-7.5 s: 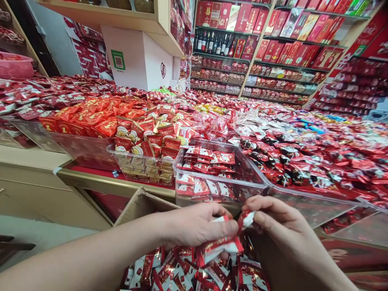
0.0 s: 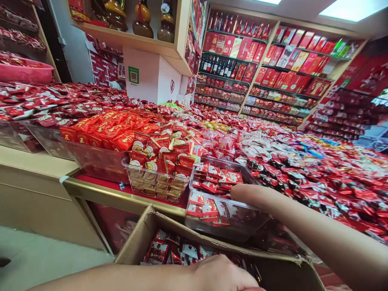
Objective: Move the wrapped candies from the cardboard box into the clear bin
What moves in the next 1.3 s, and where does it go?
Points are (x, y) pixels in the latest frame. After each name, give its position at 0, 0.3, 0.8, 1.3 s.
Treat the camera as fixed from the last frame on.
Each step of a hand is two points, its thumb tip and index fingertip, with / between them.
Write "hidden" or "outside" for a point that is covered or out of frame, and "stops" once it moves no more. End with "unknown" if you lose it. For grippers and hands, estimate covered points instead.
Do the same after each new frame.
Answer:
red and white candy packet: hidden (255, 290) (248, 261) (262, 271)
left hand: outside (259, 270)/(258, 280) (252, 236)/(245, 238) (255, 241)/(262, 260)
right hand: (236, 217)/(244, 218) (237, 201)/(241, 205) (255, 252)/(258, 268) (272, 270)/(261, 264)

